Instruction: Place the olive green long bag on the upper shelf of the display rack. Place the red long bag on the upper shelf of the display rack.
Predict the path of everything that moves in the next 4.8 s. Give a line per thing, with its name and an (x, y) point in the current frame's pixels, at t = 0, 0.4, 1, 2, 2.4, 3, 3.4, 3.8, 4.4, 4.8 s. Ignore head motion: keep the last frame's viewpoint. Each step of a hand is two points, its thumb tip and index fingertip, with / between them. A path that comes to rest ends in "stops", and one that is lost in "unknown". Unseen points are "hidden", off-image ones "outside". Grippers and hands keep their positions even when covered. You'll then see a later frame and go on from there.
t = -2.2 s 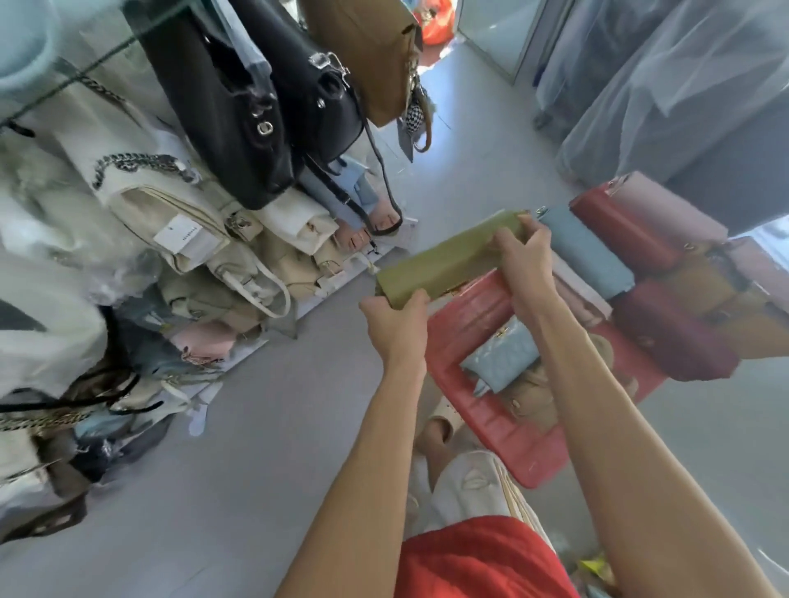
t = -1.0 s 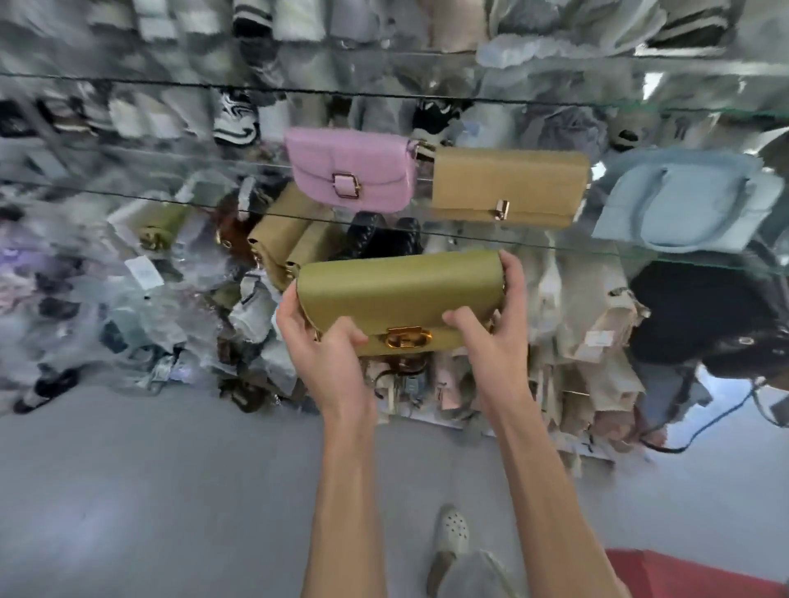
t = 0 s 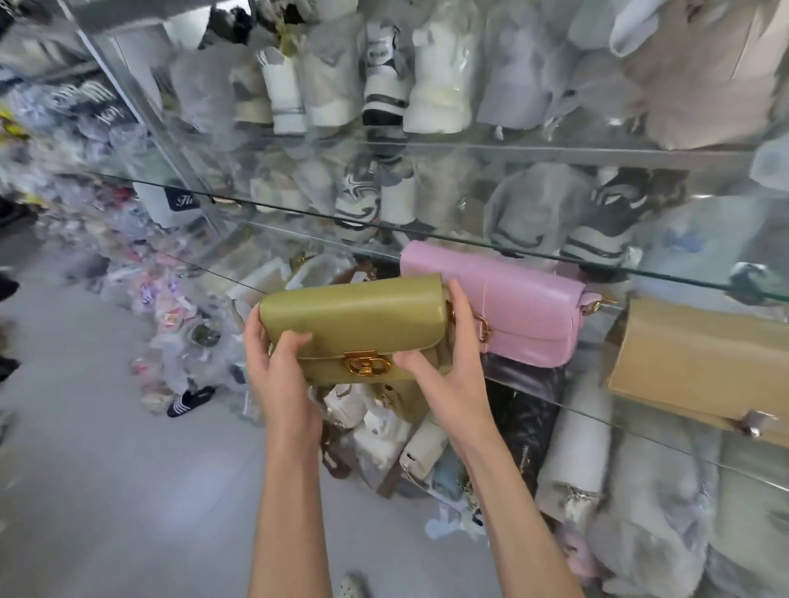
olive green long bag: (354, 327) (290, 276) (311, 245) (305, 257) (305, 257) hidden hidden hidden hidden hidden
left hand: (308, 340)/(269, 301) (264, 286)/(242, 254) (302, 236)/(295, 217) (299, 303)/(296, 276) (384, 343)/(389, 322) outside unknown
right hand: (392, 358)/(446, 277) (316, 311)/(366, 254) (330, 256)/(387, 234) (346, 295)/(378, 270) (403, 333)/(415, 303) outside unknown

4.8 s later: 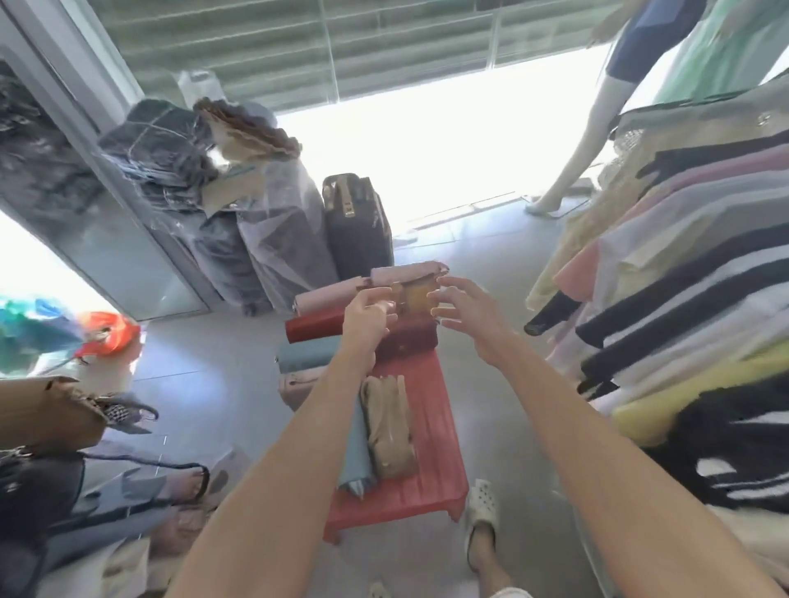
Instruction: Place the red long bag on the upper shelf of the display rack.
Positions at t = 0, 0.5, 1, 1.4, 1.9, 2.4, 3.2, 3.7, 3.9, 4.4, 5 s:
red long bag: (408, 337) (408, 337) (396, 332) (396, 335) (400, 326) (405, 253) (264, 226) outside outside hidden hidden
left hand: (383, 308)/(396, 293) (388, 306)/(387, 297) (381, 333)/(363, 332) (376, 332)/(366, 336) (372, 330)/(367, 335) (373, 262)/(365, 255) (218, 277)/(177, 258) outside unknown
right hand: (440, 296)/(435, 284) (426, 274)/(422, 268) (425, 316)/(427, 312) (423, 325)/(431, 323) (424, 305)/(430, 301) (438, 239)/(444, 231) (292, 190)/(306, 130) outside outside unknown

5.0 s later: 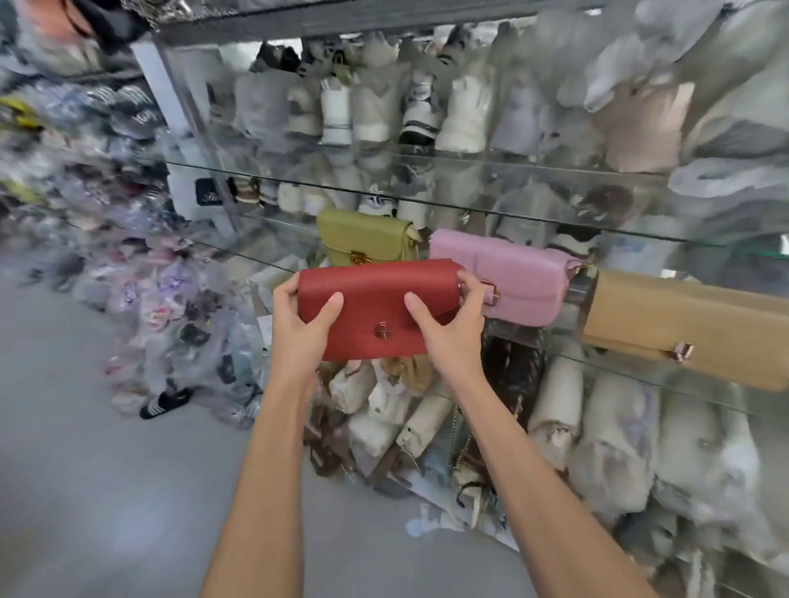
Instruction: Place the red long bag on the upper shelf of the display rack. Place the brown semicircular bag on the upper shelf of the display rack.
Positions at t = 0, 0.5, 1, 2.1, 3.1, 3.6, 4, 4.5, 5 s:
red long bag: (378, 308) (289, 274) (251, 249) (283, 230) (282, 229) (282, 229) hidden hidden hidden
left hand: (340, 293)/(311, 276) (258, 271)/(224, 242) (220, 243)/(199, 216) (258, 227)/(247, 202) (270, 254)/(273, 248) (367, 356)/(377, 351) outside outside unknown
right hand: (408, 293)/(453, 268) (313, 253)/(342, 233) (248, 227)/(282, 215) (269, 220)/(296, 210) (283, 253)/(289, 246) (377, 371)/(386, 361) outside outside unknown

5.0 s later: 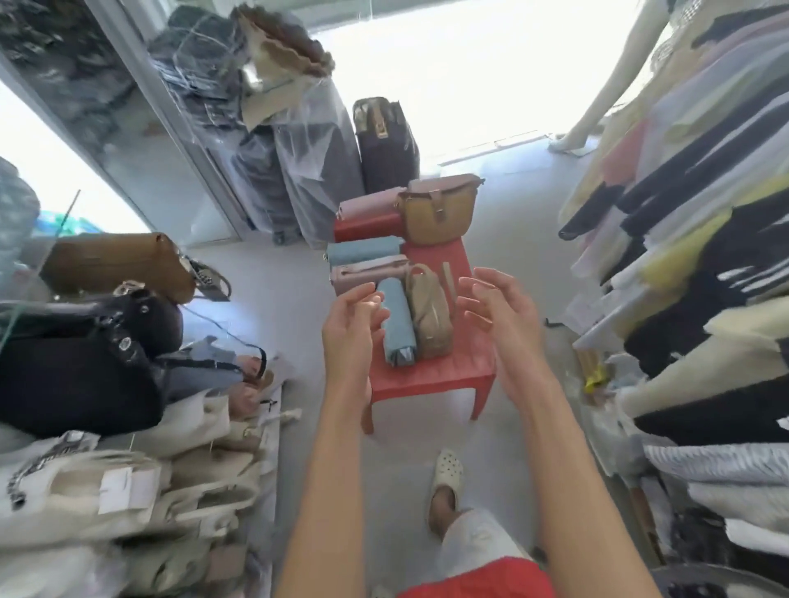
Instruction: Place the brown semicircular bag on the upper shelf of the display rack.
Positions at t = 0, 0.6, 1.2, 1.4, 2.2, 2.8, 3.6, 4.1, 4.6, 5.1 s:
brown semicircular bag: (438, 212) (438, 212) (438, 212) (438, 212) (437, 211) (433, 181) (364, 236) (154, 527) outside hidden
left hand: (374, 301)/(376, 288) (417, 187)/(419, 177) (418, 172)/(409, 167) (424, 191)/(407, 191) (418, 206)/(396, 207) (414, 182)/(383, 190) (319, 236)/(245, 253) outside unknown
right hand: (474, 288)/(472, 274) (489, 167)/(485, 155) (467, 153)/(465, 147) (461, 170)/(466, 158) (464, 187)/(463, 196) (457, 140)/(459, 156) (373, 186)/(384, 159) (143, 448)/(143, 358) outside unknown

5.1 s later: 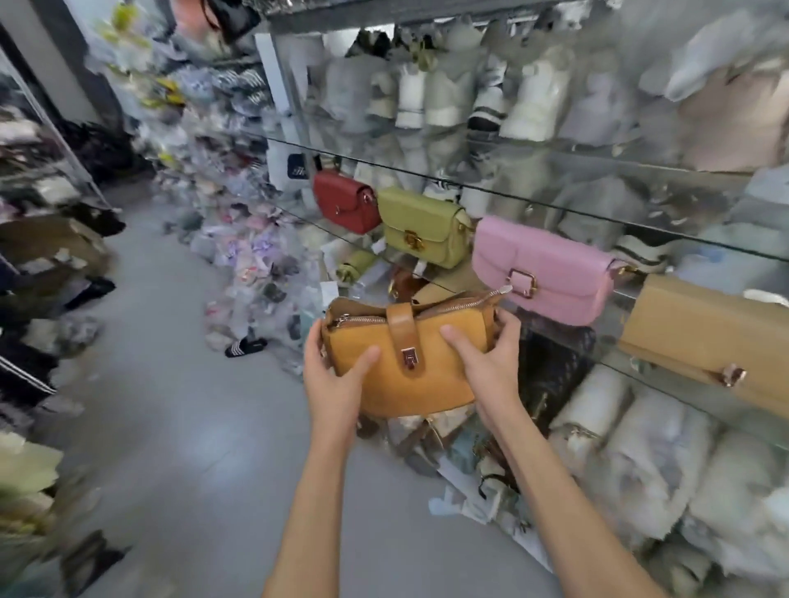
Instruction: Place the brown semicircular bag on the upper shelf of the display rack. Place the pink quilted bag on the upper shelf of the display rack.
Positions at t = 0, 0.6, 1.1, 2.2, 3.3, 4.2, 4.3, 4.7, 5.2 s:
brown semicircular bag: (409, 358) (315, 292) (288, 259) (313, 225) (345, 206) (338, 203) (338, 203) (338, 203) hidden
left hand: (379, 347)/(326, 316) (255, 265)/(221, 250) (230, 225)/(205, 214) (261, 173)/(262, 162) (281, 167)/(278, 151) (285, 180)/(281, 166) (291, 184)/(288, 170) (311, 225)/(313, 209) (328, 393)/(328, 375)
right hand: (443, 328)/(487, 307) (310, 252)/(346, 237) (275, 217)/(308, 211) (273, 175)/(304, 175) (297, 170)/(324, 167) (298, 182)/(299, 180) (303, 184)/(303, 183) (319, 223)/(322, 220) (311, 413)/(314, 402)

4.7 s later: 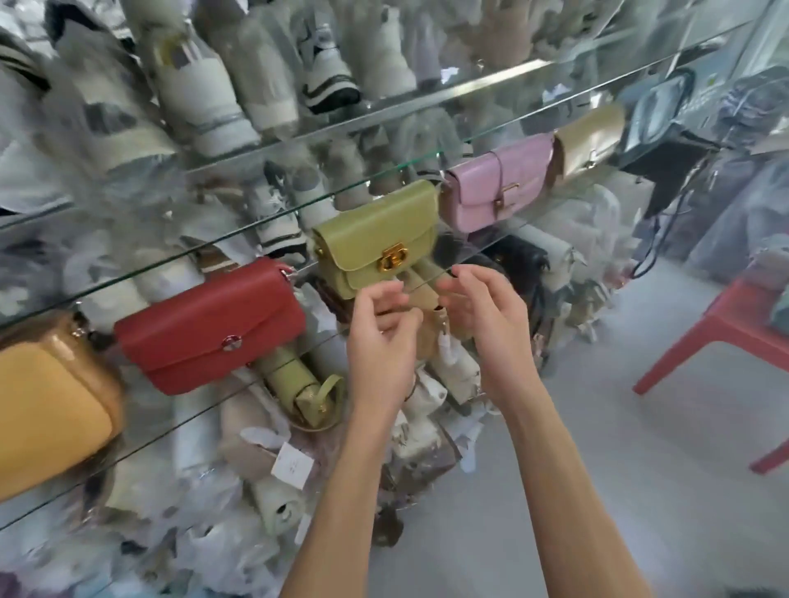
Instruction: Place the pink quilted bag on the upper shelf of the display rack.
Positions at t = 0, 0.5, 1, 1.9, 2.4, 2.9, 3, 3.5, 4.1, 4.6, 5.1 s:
left hand: (415, 309)/(405, 284) (773, 281)/(788, 257) outside outside outside outside outside outside outside outside outside
right hand: (462, 275)/(449, 273) outside outside outside outside outside outside outside outside outside outside

